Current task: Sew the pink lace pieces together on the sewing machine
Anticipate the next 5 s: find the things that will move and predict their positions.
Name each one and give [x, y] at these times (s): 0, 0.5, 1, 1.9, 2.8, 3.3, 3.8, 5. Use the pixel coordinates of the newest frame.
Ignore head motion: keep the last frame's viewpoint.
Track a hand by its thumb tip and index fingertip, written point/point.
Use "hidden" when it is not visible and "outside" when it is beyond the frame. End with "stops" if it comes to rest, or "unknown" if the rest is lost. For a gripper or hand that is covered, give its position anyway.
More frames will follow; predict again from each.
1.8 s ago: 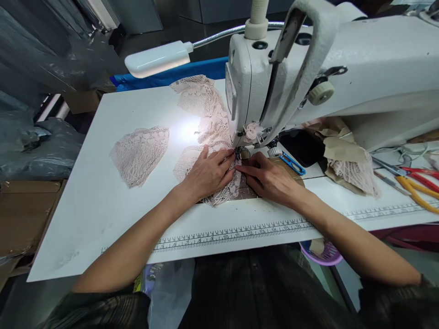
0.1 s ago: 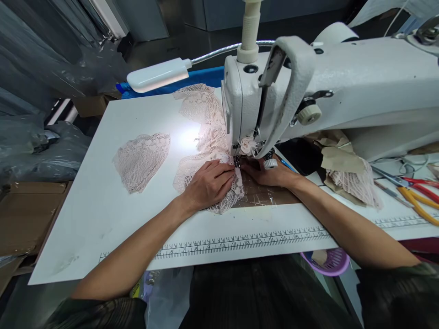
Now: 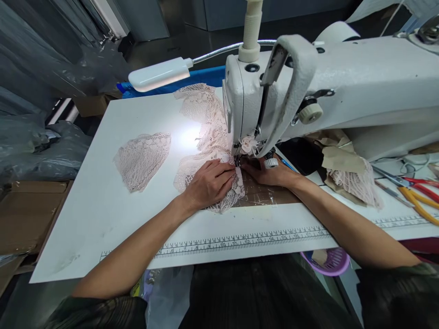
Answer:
pink lace piece: [209, 181] [209, 181] [209, 181] [208, 177] [210, 177] [210, 175] [207, 174] [203, 164]
left hand: [233, 180]/[237, 176] [234, 180]/[237, 176] [233, 180]/[236, 176] [236, 194]/[241, 190] [237, 191]/[239, 191] [237, 200]/[239, 198] [237, 202]/[238, 196] [233, 186]/[236, 175]
right hand: [242, 167]/[243, 165] [242, 167]/[238, 162] [240, 171]/[243, 168] [259, 162]/[261, 166] [252, 178]/[238, 172] [252, 181]/[237, 174] [251, 184]/[237, 178] [249, 181]/[237, 171]

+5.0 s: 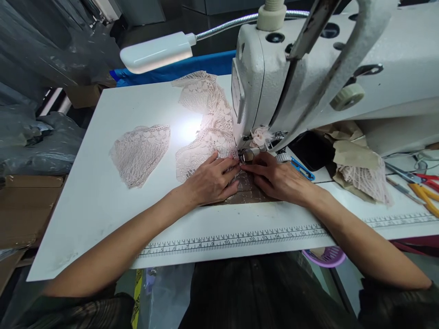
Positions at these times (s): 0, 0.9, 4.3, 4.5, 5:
pink lace piece: [206, 159] [204, 153] [208, 145] [203, 144] [203, 144]
left hand: [238, 182]/[240, 170] [236, 176]/[239, 161] [194, 142]/[201, 136] [167, 150]/[173, 142] [136, 164]/[133, 170]
right hand: [254, 177]/[241, 166] [264, 153]/[258, 164] [276, 115]/[270, 128] [281, 138]/[277, 148] [265, 159]/[259, 159]

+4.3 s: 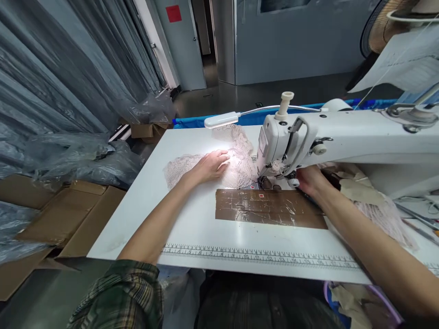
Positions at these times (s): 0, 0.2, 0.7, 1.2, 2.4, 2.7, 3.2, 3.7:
pink lace piece: [181, 171] [181, 171] [186, 172] [228, 216] [249, 226] [249, 256] [231, 222] [234, 220]
left hand: [226, 167]/[231, 164] [209, 170]/[212, 165] [184, 177]/[180, 182] [224, 220]/[228, 219] [273, 236]/[267, 234] [253, 215]/[251, 214] [244, 172]/[248, 175] [234, 165]/[238, 163]
right hand: [289, 154]/[284, 163] [294, 170]/[291, 178] [281, 185]/[276, 186] [278, 189]/[273, 187] [274, 214]/[256, 205] [288, 269]/[283, 267] [269, 203]/[263, 200] [284, 188]/[286, 191]

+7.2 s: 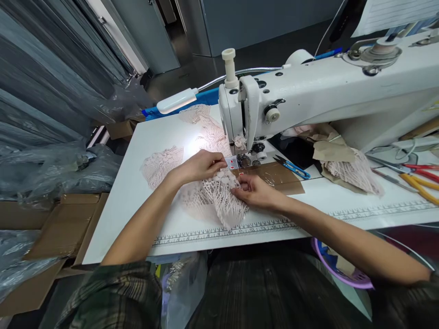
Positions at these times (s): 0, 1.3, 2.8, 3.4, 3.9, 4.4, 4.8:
pink lace piece: [216, 196] [213, 184] [217, 185] stops
left hand: [228, 167]/[222, 173] [231, 191]/[230, 184] [239, 197]/[240, 169] [238, 197]/[240, 170] [241, 198]/[239, 182] [229, 180]/[230, 182] [234, 191]/[235, 186]
right hand: [228, 193]/[235, 192] [246, 164]/[250, 165] unknown

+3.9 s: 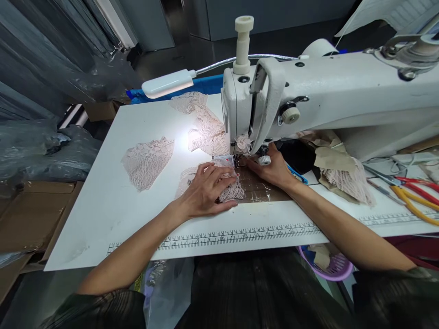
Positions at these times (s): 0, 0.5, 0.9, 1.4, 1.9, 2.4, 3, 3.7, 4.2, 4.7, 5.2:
left hand: [236, 202]/[235, 184] [225, 183]/[226, 184] [229, 195]/[231, 190] [226, 203]/[225, 204] [226, 204]/[226, 205] [226, 203]/[226, 203] [224, 200]/[231, 191] [226, 195]/[230, 191] [228, 200]/[231, 195] [231, 200]/[229, 178] [229, 195]/[226, 179]
right hand: [246, 161]/[249, 157] [251, 182]/[240, 179] [244, 217]/[233, 217] [240, 187]/[227, 178] [240, 184]/[228, 176] [247, 183]/[232, 178] [248, 191]/[231, 188] [246, 203]/[231, 204] [246, 190]/[229, 188] stops

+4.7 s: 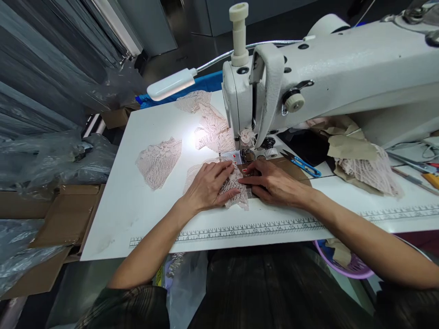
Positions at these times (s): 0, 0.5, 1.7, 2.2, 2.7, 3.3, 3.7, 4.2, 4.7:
left hand: [238, 195]/[236, 173] [237, 191]/[234, 174] [241, 181]/[242, 165] stops

